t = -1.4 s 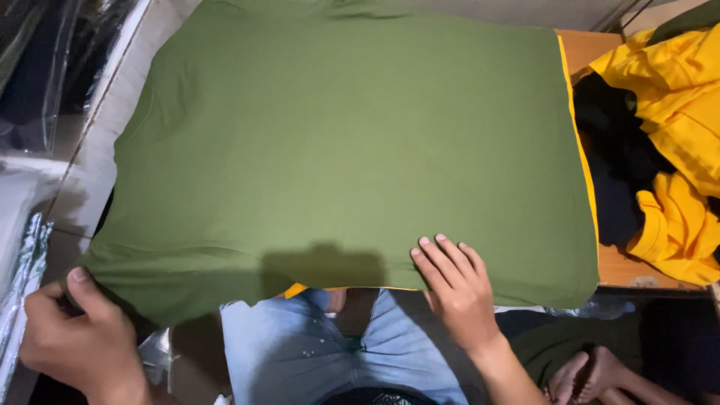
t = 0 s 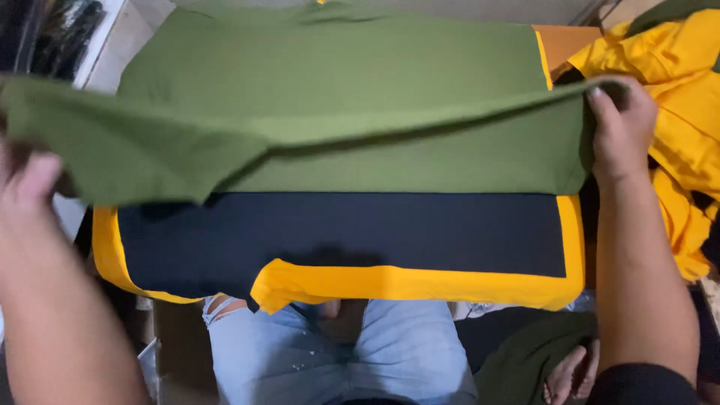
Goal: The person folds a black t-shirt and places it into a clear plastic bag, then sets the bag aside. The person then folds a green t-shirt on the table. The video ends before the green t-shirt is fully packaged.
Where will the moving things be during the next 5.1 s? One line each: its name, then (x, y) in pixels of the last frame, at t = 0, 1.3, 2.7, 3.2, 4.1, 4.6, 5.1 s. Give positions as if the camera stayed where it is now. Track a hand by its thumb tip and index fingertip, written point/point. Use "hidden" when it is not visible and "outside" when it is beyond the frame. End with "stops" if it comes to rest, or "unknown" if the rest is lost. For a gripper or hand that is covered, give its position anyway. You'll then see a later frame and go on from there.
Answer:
left hand: (8, 54)/(24, 72) (84, 146)/(89, 150) (77, 168)/(78, 177) (85, 174)/(82, 188) (84, 173)/(83, 189) (85, 173)/(83, 190) (310, 213)/(311, 176)
right hand: (593, 93)/(592, 87) (553, 144)/(583, 109) (561, 166)/(593, 125) (562, 170)/(600, 126) (567, 178)/(613, 133) (564, 186)/(617, 139) (575, 186)/(608, 144)

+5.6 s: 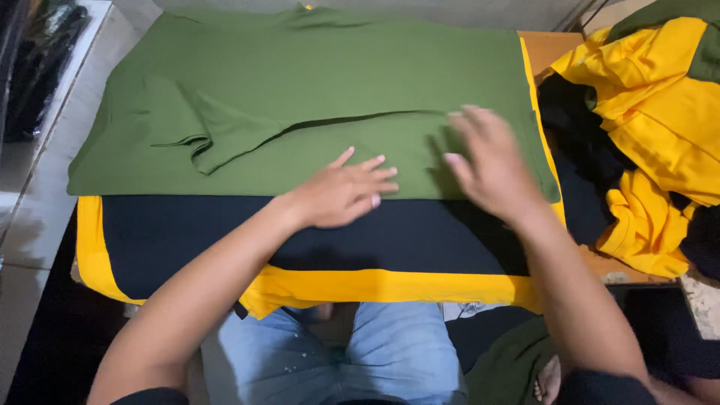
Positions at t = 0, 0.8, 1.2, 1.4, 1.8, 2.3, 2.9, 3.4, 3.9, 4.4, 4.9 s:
left hand: (377, 194)/(396, 181) (346, 136)/(339, 103) (416, 174)/(419, 138) (405, 165)/(401, 127) (331, 186)/(329, 146) (185, 201)/(166, 167) (80, 191)/(72, 190) (71, 186)/(62, 184) (62, 185)/(58, 179) (61, 184)/(56, 173) (57, 187)/(66, 184)
right hand: (451, 157)/(454, 122) (471, 137)/(491, 107) (444, 150)/(450, 115) (454, 145)/(478, 114) (443, 157)/(456, 124) (267, 201)/(249, 166) (208, 206)/(195, 172) (208, 175)/(222, 171) (178, 120)/(169, 88) (185, 58)/(197, 40) (187, 41)/(201, 34)

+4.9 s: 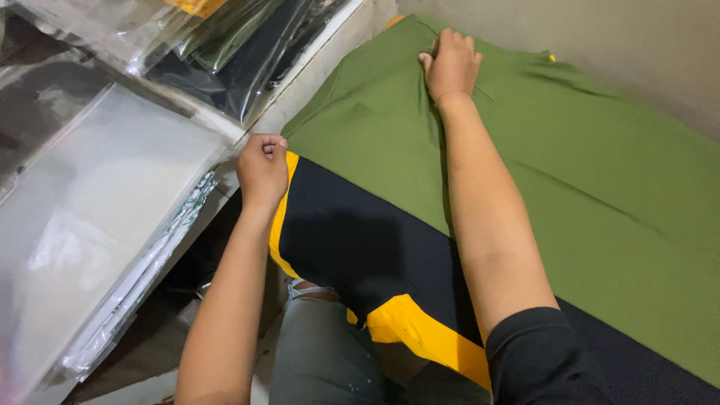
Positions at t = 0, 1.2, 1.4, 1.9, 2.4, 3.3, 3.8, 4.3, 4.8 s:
green t-shirt: (512, 163) (542, 176) (543, 179) (533, 177) (520, 171) (513, 161) (512, 154) (538, 165) (538, 165)
left hand: (278, 142)/(284, 142) (278, 140)/(282, 140) (278, 141)/(282, 140) (278, 142)/(283, 141) (277, 140)/(280, 141) (508, 165)/(515, 149) (511, 154)/(504, 146) (575, 246)/(590, 210) (555, 210)/(553, 170)
right hand: (422, 53)/(440, 52) (471, 66)/(480, 60) (476, 73)/(483, 79) (450, 54)/(472, 52) (507, 55)/(522, 72) (636, 215)/(647, 218) outside (579, 254)/(601, 218) (654, 255)/(696, 236)

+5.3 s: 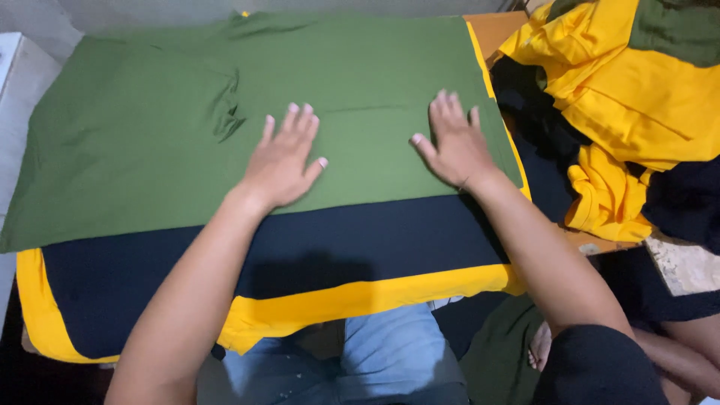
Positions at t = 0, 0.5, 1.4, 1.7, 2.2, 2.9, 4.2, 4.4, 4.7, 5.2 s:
green t-shirt: (264, 118) (264, 118) (264, 118) (264, 118) (264, 118) (264, 118) (264, 118) (266, 122) (276, 121) (255, 130)
left hand: (323, 159)/(312, 120) (321, 157)/(309, 119) (303, 163)/(294, 124) (292, 194)/(278, 148) (316, 191)/(297, 150) (162, 203)/(121, 168) (126, 77)/(99, 73) (129, 74)/(109, 68) (127, 78)/(114, 62) (84, 140)/(72, 125)
right hand: (416, 134)/(440, 102) (433, 118)/(467, 94) (345, 166)/(345, 125) (379, 154)/(387, 116) (326, 196)/(334, 143) (443, 162)/(469, 124) (206, 79)/(245, 70) (212, 86)/(238, 64) (231, 86)/(234, 67) (194, 122)/(185, 113)

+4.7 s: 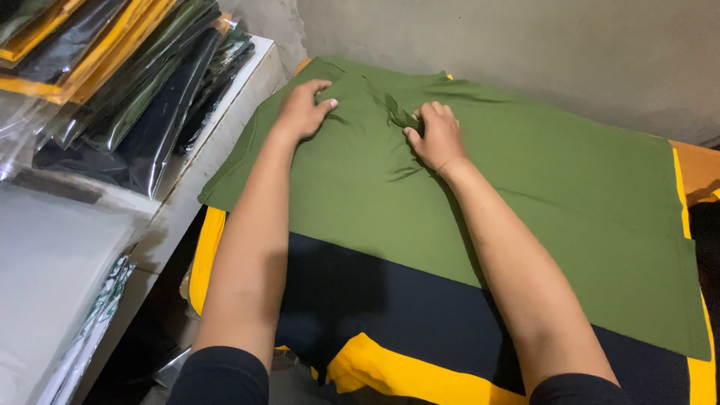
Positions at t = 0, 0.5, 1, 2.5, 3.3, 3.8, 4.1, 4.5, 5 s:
left hand: (334, 102)/(329, 86) (293, 145)/(291, 131) (289, 133)/(272, 139) (288, 112)/(285, 119) (357, 169)/(356, 143) (332, 149)/(320, 114) (326, 152)/(301, 128) (318, 149)/(297, 127) (319, 147)/(308, 124)
right hand: (406, 133)/(417, 119) (381, 162)/(381, 153) (416, 185)/(405, 143) (393, 180)/(379, 154) (368, 205)/(385, 164) (387, 213)/(417, 172) (387, 215)/(415, 176) (389, 210)/(414, 176) (381, 215)/(391, 172)

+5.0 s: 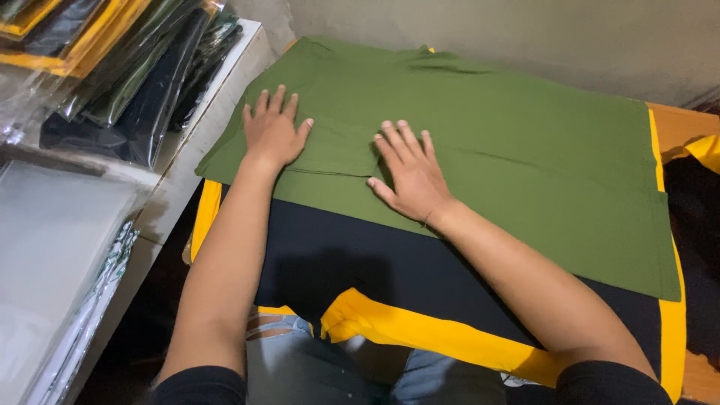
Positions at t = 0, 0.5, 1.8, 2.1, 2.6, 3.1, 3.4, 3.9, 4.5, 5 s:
green t-shirt: (433, 158) (433, 158) (431, 148) (427, 149) (431, 193) (425, 212) (411, 198) (411, 198) (410, 200) (414, 204)
left hand: (310, 120)/(299, 99) (327, 139)/(316, 110) (235, 174)/(255, 148) (215, 182)/(244, 152) (199, 230)/(224, 196) (198, 264)/(225, 220) (320, 240)/(325, 198) (456, 130)/(454, 106) (425, 101)/(417, 95) (418, 133)/(413, 129)
right hand: (370, 180)/(379, 140) (395, 184)/(416, 146) (631, 263)/(619, 229) (665, 287)/(644, 241) (697, 357)/(668, 295) (651, 388)/(645, 327) (614, 314)/(618, 253) (527, 145)/(536, 118) (598, 144)/(621, 142) (662, 174)/(654, 166)

